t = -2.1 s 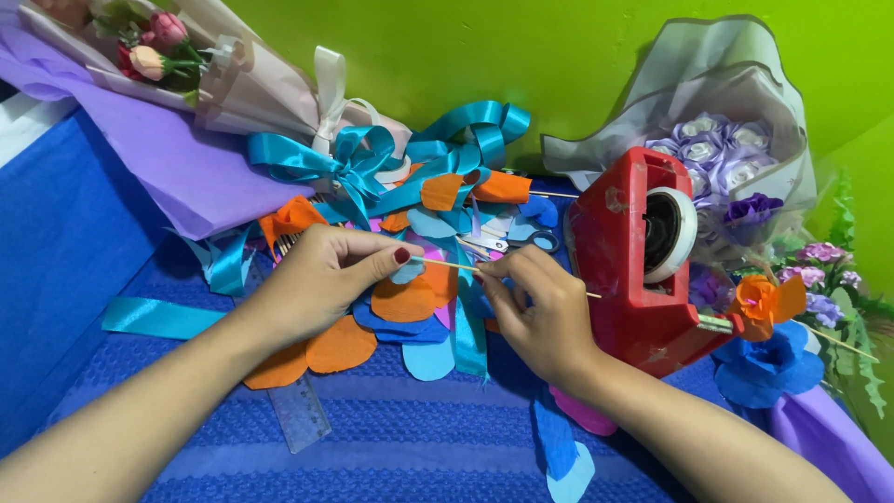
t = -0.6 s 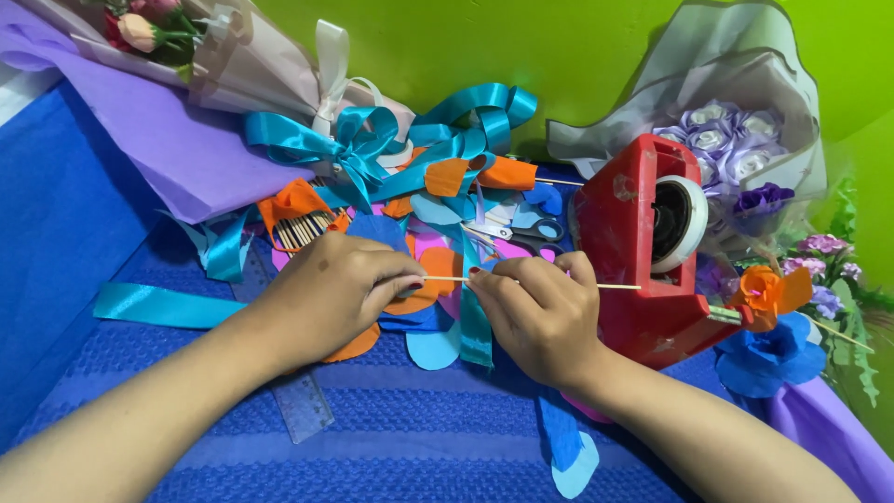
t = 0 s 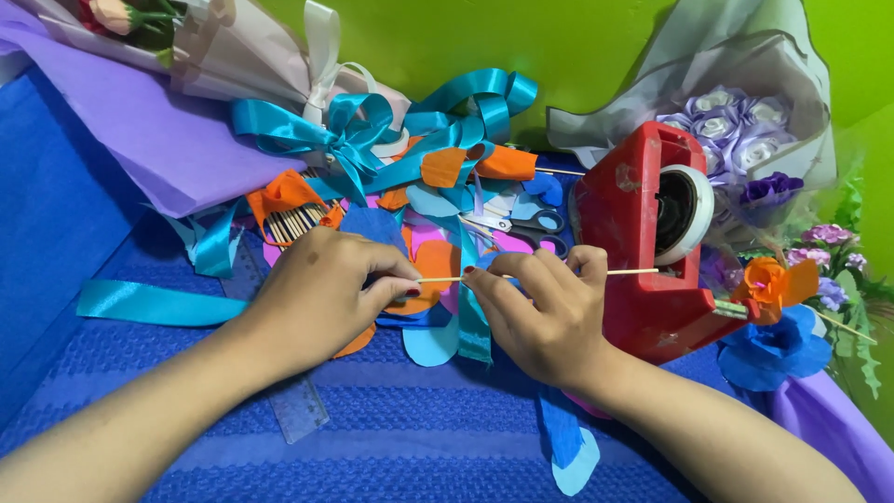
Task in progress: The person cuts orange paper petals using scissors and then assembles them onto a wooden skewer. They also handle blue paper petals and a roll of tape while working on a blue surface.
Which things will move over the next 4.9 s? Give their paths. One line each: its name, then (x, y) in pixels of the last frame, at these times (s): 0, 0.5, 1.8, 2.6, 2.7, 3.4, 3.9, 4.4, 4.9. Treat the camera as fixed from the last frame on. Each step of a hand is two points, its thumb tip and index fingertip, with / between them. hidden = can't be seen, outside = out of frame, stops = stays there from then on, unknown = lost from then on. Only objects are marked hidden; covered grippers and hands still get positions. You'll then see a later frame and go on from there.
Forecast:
wooden skewer: (525, 277) (523, 282) (543, 284) (549, 285) (548, 287) (538, 291) (543, 298) (546, 284) (527, 278)
left hand: (405, 280)/(418, 283) (408, 281)/(413, 282) (414, 317)/(421, 319) (415, 289)/(417, 315) (411, 300)/(412, 315) (415, 275)/(408, 288) (428, 290)/(420, 302) (439, 265)/(444, 276) (373, 203)/(435, 234)
right hand: (472, 264)/(472, 273) (472, 275)/(473, 276) (492, 278)/(475, 294) (497, 271)/(474, 291) (502, 275)/(475, 294) (495, 280)/(467, 286) (492, 294)/(461, 300) (505, 276)/(468, 277) (516, 278)/(482, 267)

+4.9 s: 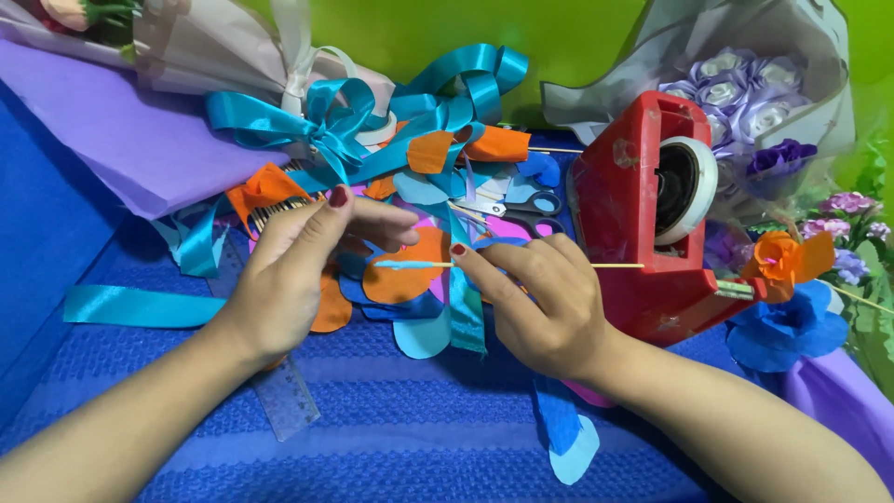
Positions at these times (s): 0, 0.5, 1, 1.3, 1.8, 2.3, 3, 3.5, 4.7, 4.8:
wooden skewer: (511, 265) (528, 282) (561, 340) (723, 399) (798, 372) (763, 381) (756, 383) (774, 385) stops
light blue paper petal: (405, 264) (433, 228) (522, 212) (676, 253) (790, 236) (804, 251) (793, 254) (824, 259) (807, 264) (811, 263)
strip of clear tape: hidden hidden hidden hidden hidden (745, 244) (739, 251) (792, 289) (778, 307) (780, 308)
left hand: (340, 193)/(415, 222) (496, 258)/(526, 266) (553, 260)/(566, 272) (724, 298)/(712, 327) (712, 242)/(713, 270) (748, 269)/(742, 269) (742, 268)/(737, 272) (791, 326)/(790, 327) (798, 369)/(791, 360) (802, 368)/(792, 360)
right hand: (500, 265)/(464, 255) (522, 327)/(549, 303) (863, 315)/(837, 320) (847, 302)/(825, 327) (825, 383)/(766, 368) (782, 376)/(743, 362) (774, 380)/(736, 362) (793, 385)/(756, 369) (789, 390)/(751, 377) (789, 388)/(755, 377)

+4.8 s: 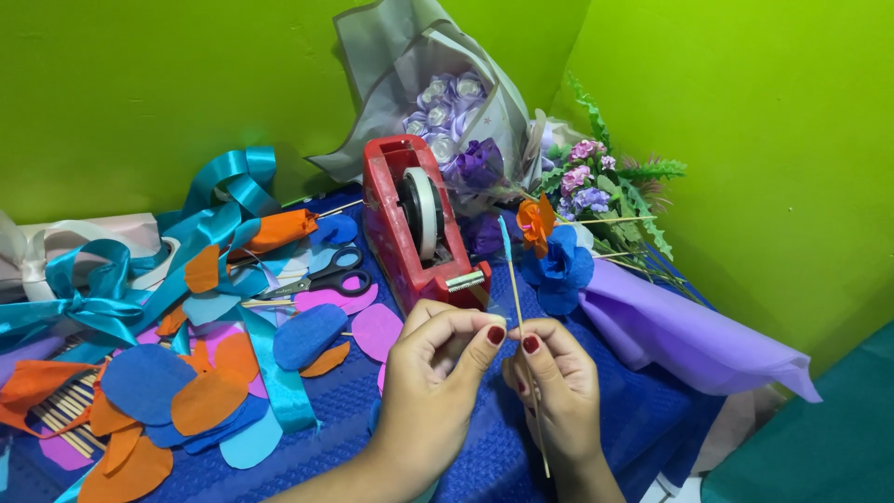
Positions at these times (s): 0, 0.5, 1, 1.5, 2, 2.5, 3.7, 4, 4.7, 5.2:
wooden skewer: (524, 344) (529, 345) (528, 343) (557, 373) (590, 385) (548, 445) (577, 366) (584, 363) (586, 368) (588, 371)
light blue paper petal: (504, 236) (512, 237) (510, 237) (478, 272) (529, 287) (507, 351) (478, 348) stops
strip of clear tape: (474, 289) (477, 309) (476, 310) (474, 312) (475, 314) stops
left hand: (499, 329)/(501, 322) (486, 349)/(491, 342) (484, 353)/(490, 346) (482, 351)/(488, 347) (481, 353)/(487, 343) (487, 360)/(482, 342) (484, 368)/(456, 348) stops
right hand: (529, 337)/(511, 338) (535, 336)/(517, 338) (532, 336)/(515, 338) (552, 360)/(525, 334) (601, 393)/(576, 354) (553, 461)/(540, 421) (582, 381)/(557, 360) (584, 380)/(563, 355) (583, 385)/(560, 361) (584, 386)/(562, 366)

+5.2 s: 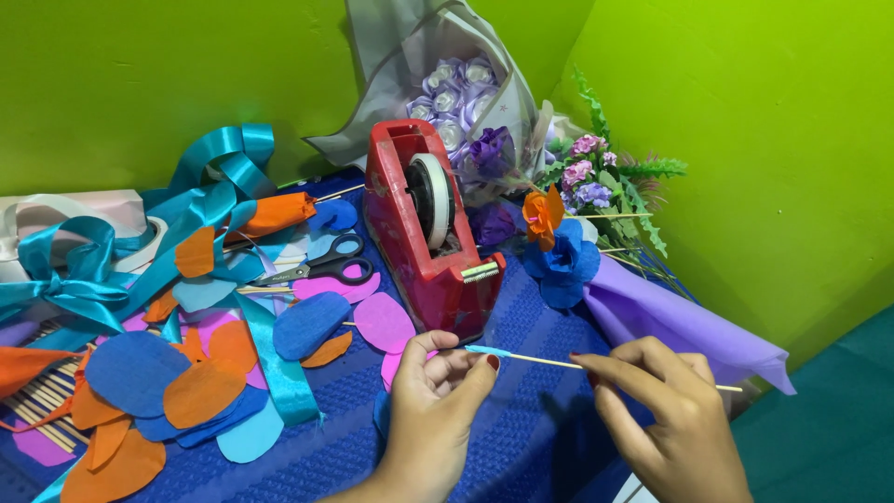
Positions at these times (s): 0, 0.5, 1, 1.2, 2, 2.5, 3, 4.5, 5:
left hand: (490, 359)/(462, 343) (501, 358)/(471, 329) (509, 357)/(493, 340) (514, 355)/(485, 338) (517, 359)/(491, 313) (512, 361)/(484, 311) (513, 357)/(486, 312) (512, 355)/(484, 293) (511, 361)/(484, 311)
right hand: (597, 384)/(576, 364) (596, 383)/(580, 369) (605, 379)/(586, 373) (611, 379)/(587, 375) (610, 378)/(589, 369) (609, 372)/(591, 364) (608, 367)/(588, 366) (567, 360)/(561, 365) (568, 360)/(563, 368)

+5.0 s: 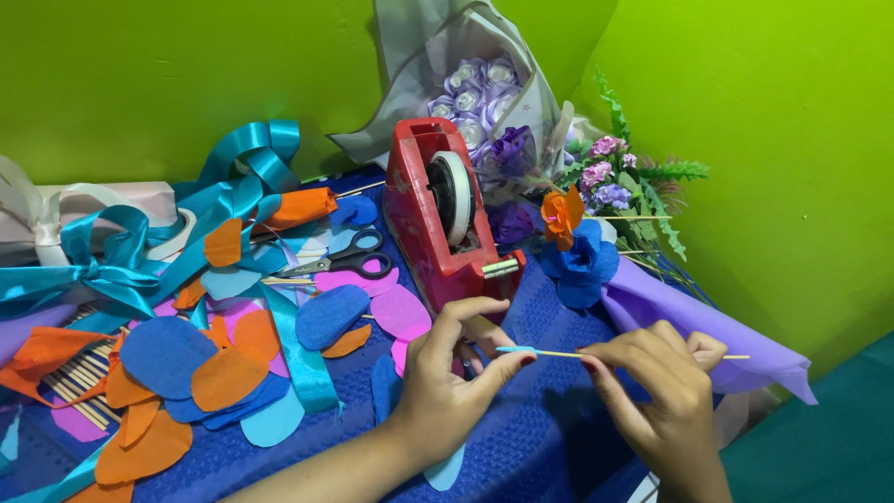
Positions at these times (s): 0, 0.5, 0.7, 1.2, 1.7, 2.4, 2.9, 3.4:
wooden skewer: (622, 355) (616, 350) (619, 348) (620, 348) (612, 349) (620, 337) (634, 335) (590, 333)
strip of clear tape: (514, 316) hidden hidden hidden hidden hidden (508, 292) (509, 288)
left hand: (529, 356)/(504, 306) (528, 354)/(508, 316) (528, 354)/(505, 316) (529, 354)/(506, 320) (529, 351)/(510, 310) (530, 354)/(527, 341) (528, 348)/(533, 329) (524, 328)/(530, 329)
right hand: (587, 357)/(581, 365) (586, 352)/(584, 357) (585, 351)/(587, 351) (582, 353)/(586, 356) (575, 351)/(569, 355) (563, 345)/(561, 343) (574, 329)/(564, 344) (557, 338)/(543, 342)

